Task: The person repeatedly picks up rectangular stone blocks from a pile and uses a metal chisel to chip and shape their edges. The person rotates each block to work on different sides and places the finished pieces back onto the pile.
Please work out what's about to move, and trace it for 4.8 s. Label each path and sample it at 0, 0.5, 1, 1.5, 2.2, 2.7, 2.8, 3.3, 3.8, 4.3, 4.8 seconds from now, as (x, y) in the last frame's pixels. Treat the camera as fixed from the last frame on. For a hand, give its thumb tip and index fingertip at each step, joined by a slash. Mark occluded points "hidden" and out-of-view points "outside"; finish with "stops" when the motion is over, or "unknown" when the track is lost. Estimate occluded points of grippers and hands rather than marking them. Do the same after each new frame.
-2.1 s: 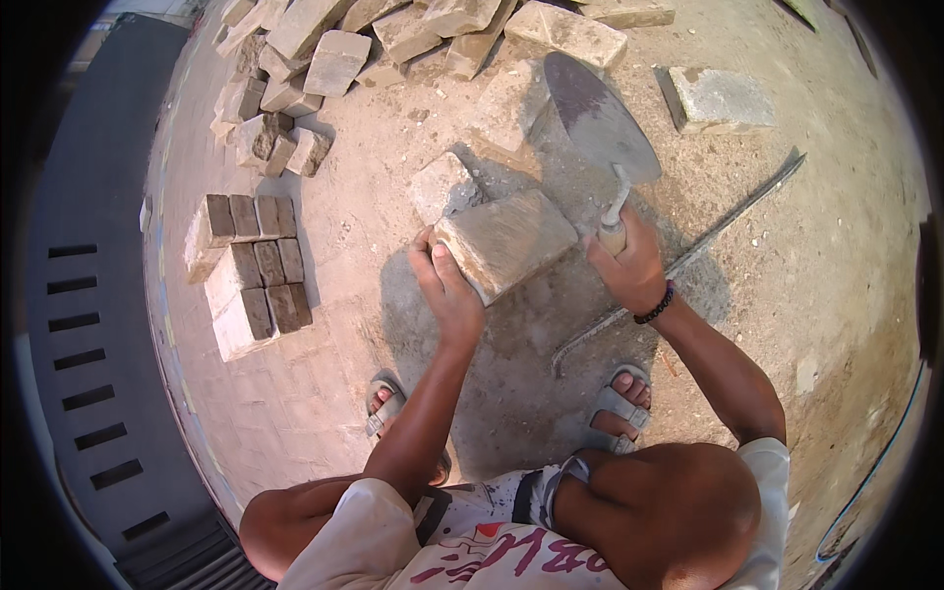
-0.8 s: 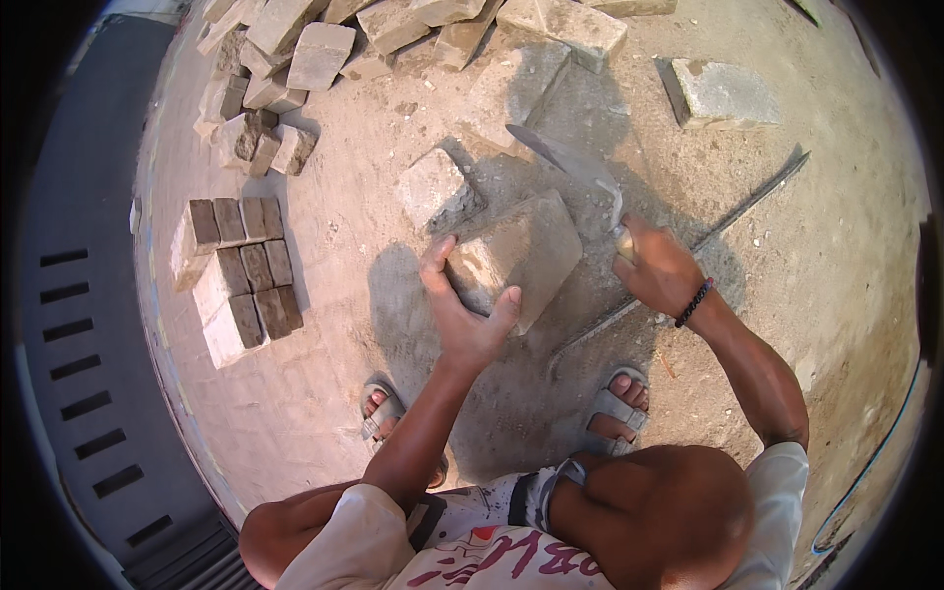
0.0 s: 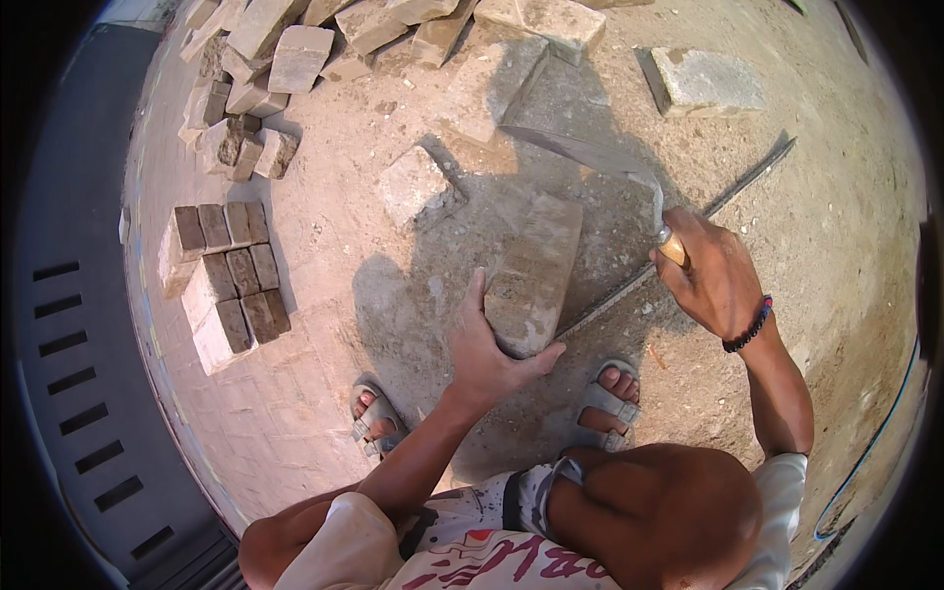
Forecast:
metal trowel with wooden handle: (608, 162) (582, 230) (566, 272) (636, 217) (632, 191) (571, 267) (577, 258) (573, 266) (609, 186) (533, 199) (447, 302)
rectangular stone paving block: (531, 277) (525, 286) (529, 294) (522, 287) (510, 283) (513, 282) (510, 279) (536, 272) (455, 259) (437, 274) (439, 284)
left hand: (550, 345)/(474, 276) (550, 358)/(489, 284) (536, 367)/(488, 292) (494, 363)/(461, 301) (496, 341)/(459, 260) (499, 317)/(470, 260) (497, 316)/(467, 258) (535, 305)/(506, 235) (459, 299)/(385, 247) (435, 323)/(369, 280) (429, 342)/(366, 298)
right hand: (653, 260)/(665, 228) (652, 311)/(656, 281) (624, 333)/(628, 313) (654, 280)/(663, 255) (613, 302)/(622, 281) (581, 339)/(592, 320) (583, 329)/(593, 312) (578, 330)/(588, 313) (604, 305)/(613, 278) (565, 309)/(573, 283) (524, 360)/(531, 327)

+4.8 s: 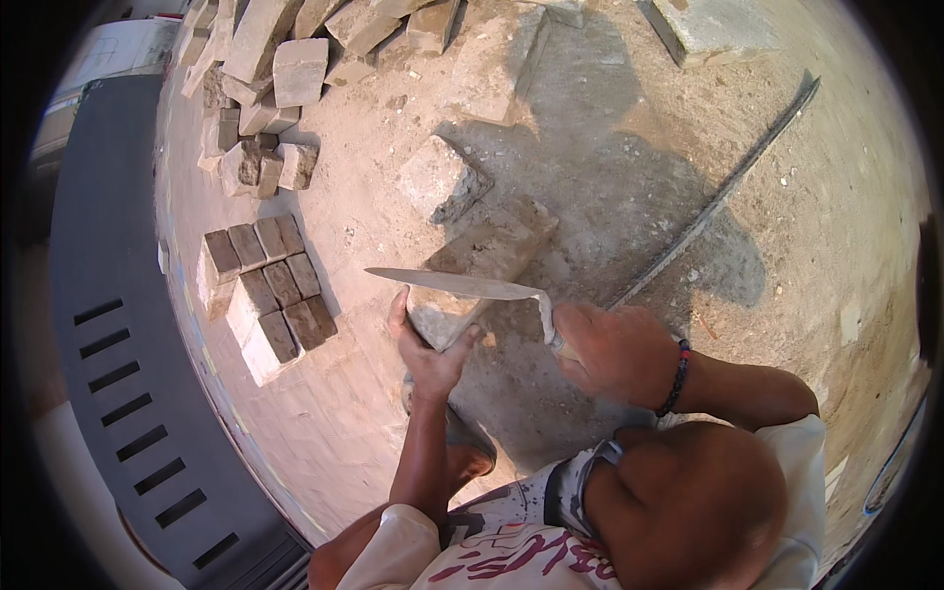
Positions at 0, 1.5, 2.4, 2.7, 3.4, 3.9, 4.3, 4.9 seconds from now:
metal trowel with wooden handle: (487, 288) (505, 212) (501, 277) (542, 229) (550, 236) (557, 201) (509, 233) (585, 208)
rectangular stone paving block: (479, 268) (469, 264) (449, 252) (447, 257) (443, 253) (452, 254) (462, 261) (502, 254)
left hand: (475, 329)/(406, 291) (457, 296)/(394, 280) (382, 273)/(373, 253) (381, 273)/(373, 254) (377, 269)/(370, 251) (389, 258)/(387, 268) (454, 284)/(429, 262) (510, 290)/(425, 265)
right hand: (570, 342)/(576, 307) (570, 313)/(576, 279) (573, 335)/(559, 298) (599, 297)/(592, 266) (606, 296)/(602, 263) (610, 277)/(613, 254) (569, 290)/(570, 264) (604, 306)/(607, 262)

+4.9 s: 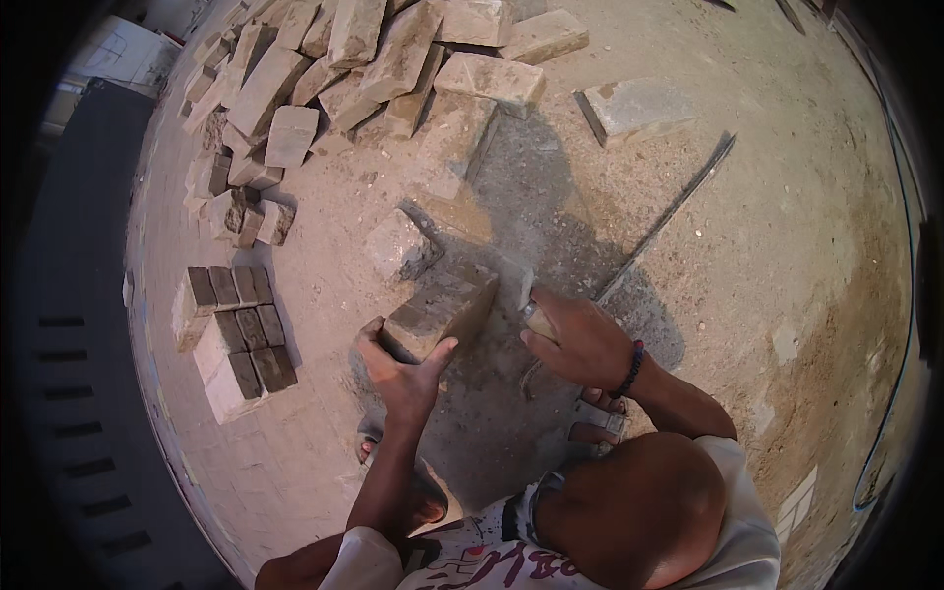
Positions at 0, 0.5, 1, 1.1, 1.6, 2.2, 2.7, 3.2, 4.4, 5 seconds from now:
metal trowel with wooden handle: (504, 268) (484, 272) (496, 244) (470, 278) (414, 356) (440, 268) (440, 338) (432, 289) (414, 359) (433, 348)
rectangular stone paving block: (441, 313) (435, 332) (401, 336) (397, 338) (405, 336) (412, 333) (413, 331) (405, 337) (416, 329) (415, 327)
left hand: (449, 344)/(377, 321) (445, 368)/(369, 336) (344, 350)/(345, 346) (331, 357)/(342, 348) (333, 370)/(351, 355) (344, 362)/(362, 349) (344, 363)/(367, 348) (339, 366)/(362, 350) (349, 367)/(361, 357) (352, 364)/(364, 353)
right hand: (524, 346)/(526, 311) (536, 342)/(541, 316) (529, 321)/(534, 298) (510, 355)/(513, 329) (483, 379)/(487, 358) (480, 333)/(486, 312) (492, 360)/(493, 334) (480, 335)/(484, 314) (474, 390)/(475, 368) (490, 358)/(488, 332)

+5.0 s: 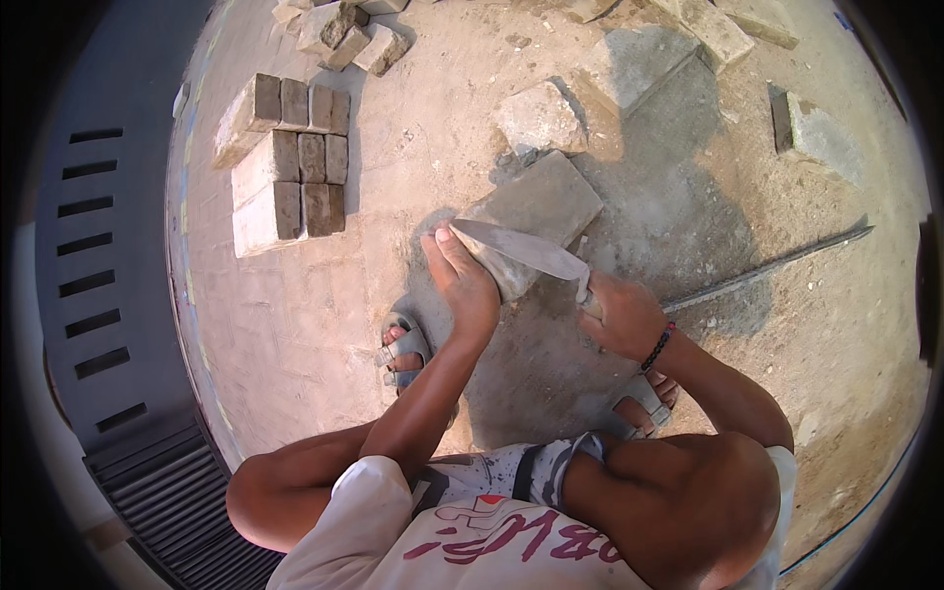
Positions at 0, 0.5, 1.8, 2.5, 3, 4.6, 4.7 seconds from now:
metal trowel with wooden handle: (534, 254) (537, 187) (563, 148) (560, 156) (554, 175) (539, 165) (528, 162)
rectangular stone paving block: (527, 223) (517, 220) (524, 218) (520, 218) (521, 215) (516, 209) (510, 212)
left hand: (436, 235)/(451, 226) (434, 227)/(442, 218) (444, 217)/(453, 211) (444, 215)/(453, 208) (444, 209)/(454, 206) (437, 208)/(439, 203) (432, 209)/(434, 204)
right hand: (592, 295)/(599, 266) (577, 278)/(585, 253) (579, 256)/(585, 230) (579, 263)/(588, 242) (575, 272)/(582, 249) (561, 274)/(569, 245) (554, 276)/(563, 246)

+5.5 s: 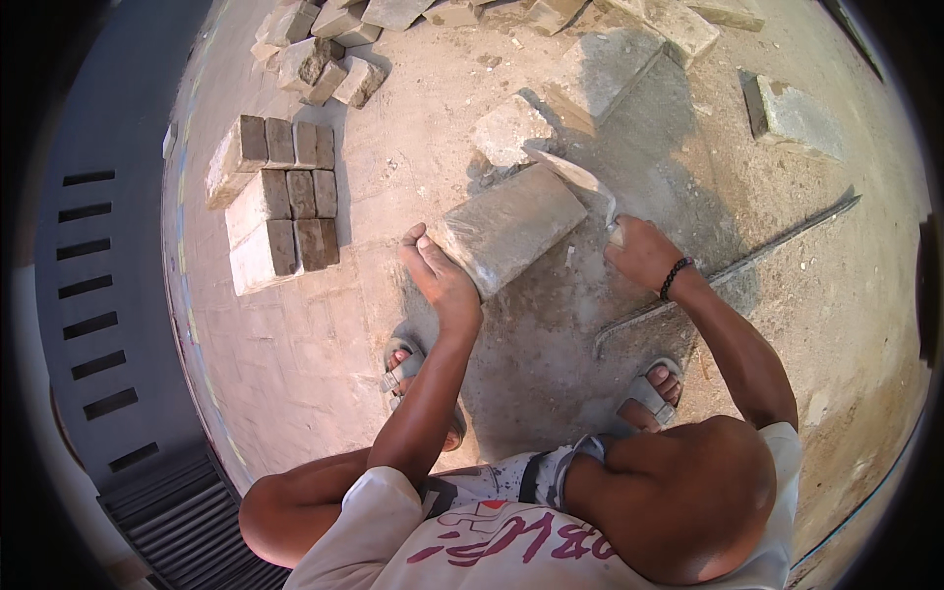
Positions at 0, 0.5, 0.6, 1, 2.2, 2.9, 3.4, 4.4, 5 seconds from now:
metal trowel with wooden handle: (586, 184) (574, 225) (598, 231) (569, 235) (594, 204) (551, 276) (587, 225) (503, 291) (533, 249)
rectangular stone paving block: (509, 229) (495, 236) (510, 236) (511, 244) (531, 218) (515, 217) (554, 225) (482, 242) (478, 247)
left hand: (419, 241)/(426, 227) (441, 228)/(432, 225) (464, 230)/(446, 225) (470, 237)/(436, 234) (533, 256)/(481, 188) (427, 206)/(460, 192) (571, 249)/(578, 183) (395, 236)/(420, 229) (444, 196)/(442, 218)
right hand: (605, 248)/(615, 229) (593, 308)/(603, 286) (601, 321)/(609, 294) (581, 321)/(590, 300) (578, 284)/(587, 269) (624, 340)/(626, 303) (580, 301)/(580, 292) (560, 342)/(568, 317) (581, 331)/(587, 310)

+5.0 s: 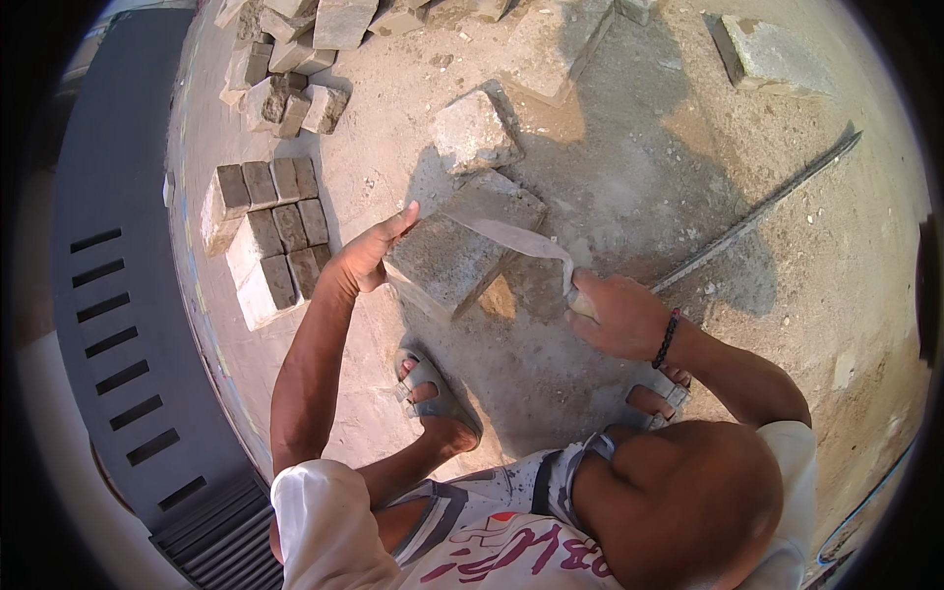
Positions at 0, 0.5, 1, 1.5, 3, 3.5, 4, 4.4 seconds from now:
metal trowel with wooden handle: (519, 240) (557, 299) (588, 234) (603, 218) (551, 277) (563, 287) (578, 249) (602, 240)
rectangular stone paving block: (465, 246) (486, 284) (483, 308) (473, 291) (494, 311) (515, 332) (506, 337) (482, 333)
left hand: (419, 203)/(428, 221) (443, 289)/(467, 296) (421, 318)/(455, 312) (433, 338)/(428, 276) (480, 352)/(462, 303) (510, 369)/(489, 310) (518, 371)/(507, 312) (489, 354)/(488, 284)
right hand: (578, 319)/(585, 296) (572, 370)/(577, 338) (590, 307)/(595, 283) (605, 315)/(604, 290) (572, 347)/(573, 326) (593, 350)/(595, 331) (613, 318)/(617, 288) (627, 320)/(631, 295)

